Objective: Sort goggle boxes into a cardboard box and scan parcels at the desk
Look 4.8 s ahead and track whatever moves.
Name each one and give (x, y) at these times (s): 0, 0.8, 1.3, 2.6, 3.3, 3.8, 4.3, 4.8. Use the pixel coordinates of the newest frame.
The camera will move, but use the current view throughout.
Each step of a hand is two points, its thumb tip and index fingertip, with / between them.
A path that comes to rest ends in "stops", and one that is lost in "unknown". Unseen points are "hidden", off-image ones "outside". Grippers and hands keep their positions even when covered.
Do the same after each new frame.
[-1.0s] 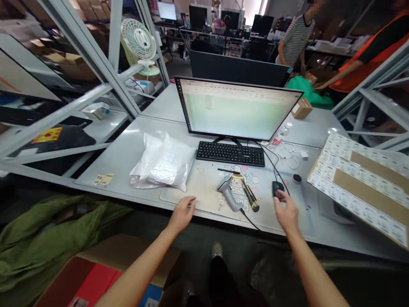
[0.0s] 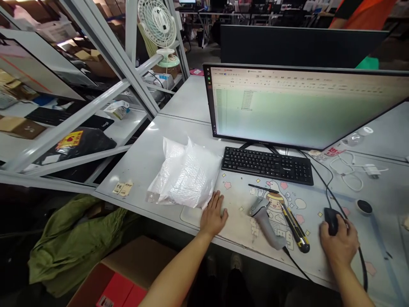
black wired mouse: (334, 222) (334, 220) (333, 219) (349, 222) (343, 223) (339, 222) stops
left hand: (224, 209)/(223, 196) (223, 209)/(224, 195) (223, 209)/(224, 195) (291, 184)/(293, 173) (303, 183)/(299, 169) (302, 184)/(299, 170) (302, 184)/(299, 170) (310, 184)/(306, 170)

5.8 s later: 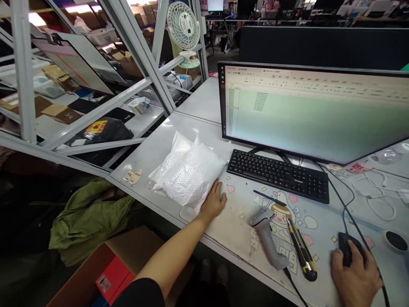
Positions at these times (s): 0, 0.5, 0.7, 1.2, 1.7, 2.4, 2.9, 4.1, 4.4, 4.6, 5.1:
left hand: (223, 194)/(222, 183) (223, 194)/(222, 182) (223, 193)/(222, 182) (223, 194)/(222, 182) (223, 193)/(222, 182) (223, 193)/(223, 182) (223, 193)/(222, 182) (223, 193)/(223, 183) (224, 192)/(224, 180) (231, 185)/(230, 171) (235, 180)/(232, 167)

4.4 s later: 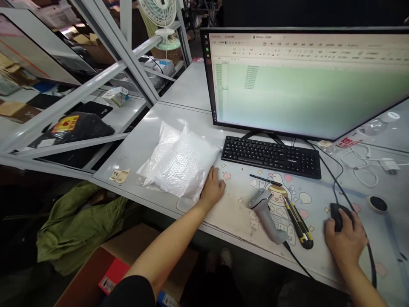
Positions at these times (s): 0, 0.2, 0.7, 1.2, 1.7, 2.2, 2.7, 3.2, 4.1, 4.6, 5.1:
left hand: (221, 180)/(219, 168) (227, 172)/(225, 159) (230, 167)/(226, 154) stops

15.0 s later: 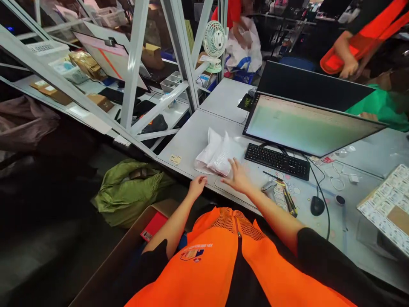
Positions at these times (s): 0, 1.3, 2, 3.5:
white bubble mailer: (225, 156) (205, 157) (203, 169) (202, 167)
left hand: (206, 178)/(207, 177) (193, 150)/(189, 141) (192, 162)/(198, 163) (191, 172)/(191, 176)
right hand: (222, 178)/(225, 161) (210, 147)/(211, 145) (200, 159)/(206, 159) (207, 167)/(200, 171)

